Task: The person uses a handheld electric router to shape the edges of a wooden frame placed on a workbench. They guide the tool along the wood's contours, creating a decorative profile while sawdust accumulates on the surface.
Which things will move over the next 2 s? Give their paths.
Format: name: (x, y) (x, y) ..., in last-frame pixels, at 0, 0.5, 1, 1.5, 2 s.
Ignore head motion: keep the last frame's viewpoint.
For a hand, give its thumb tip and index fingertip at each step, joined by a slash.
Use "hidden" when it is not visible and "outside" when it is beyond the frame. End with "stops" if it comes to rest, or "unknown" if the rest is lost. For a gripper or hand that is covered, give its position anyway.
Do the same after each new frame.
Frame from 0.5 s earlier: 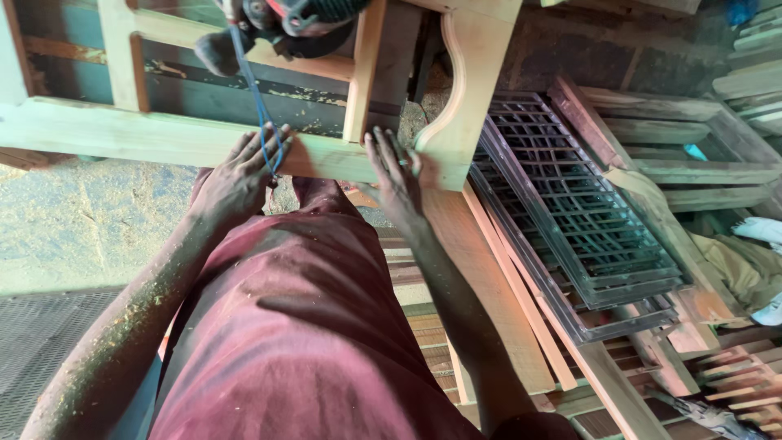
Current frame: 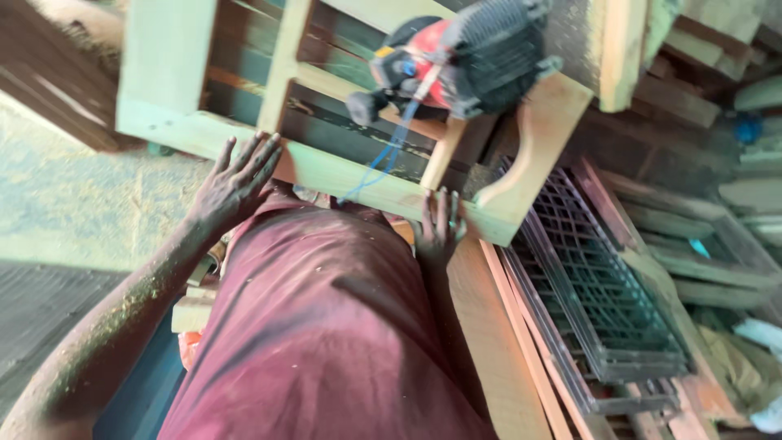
light wooden frame: (336, 88) (300, 93) (310, 86) (316, 93) (299, 104)
left hand: (273, 194)/(275, 148) (217, 181)/(220, 129) (224, 163)/(233, 124) (282, 100)/(291, 70) (267, 108)/(270, 94)
right hand: (407, 216)/(430, 192) (394, 216)/(417, 188) (392, 213)/(422, 183) (385, 230)/(418, 191) (481, 160)/(486, 150)

